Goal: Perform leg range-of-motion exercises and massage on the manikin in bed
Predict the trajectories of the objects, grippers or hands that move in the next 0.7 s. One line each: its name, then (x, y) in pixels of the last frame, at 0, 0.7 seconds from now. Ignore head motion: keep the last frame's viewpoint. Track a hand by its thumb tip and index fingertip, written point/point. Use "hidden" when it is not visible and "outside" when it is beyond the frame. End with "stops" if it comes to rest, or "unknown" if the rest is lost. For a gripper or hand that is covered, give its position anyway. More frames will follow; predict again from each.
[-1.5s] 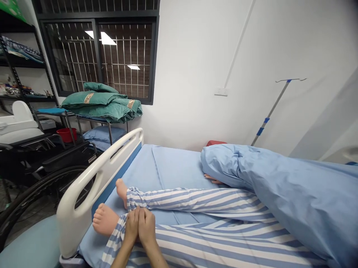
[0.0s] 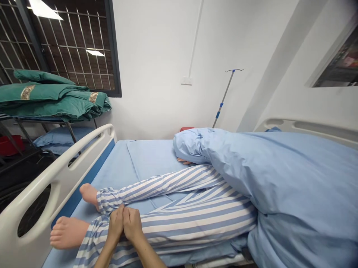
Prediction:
right hand: (127, 207)/(121, 221) (133, 200)/(131, 214)

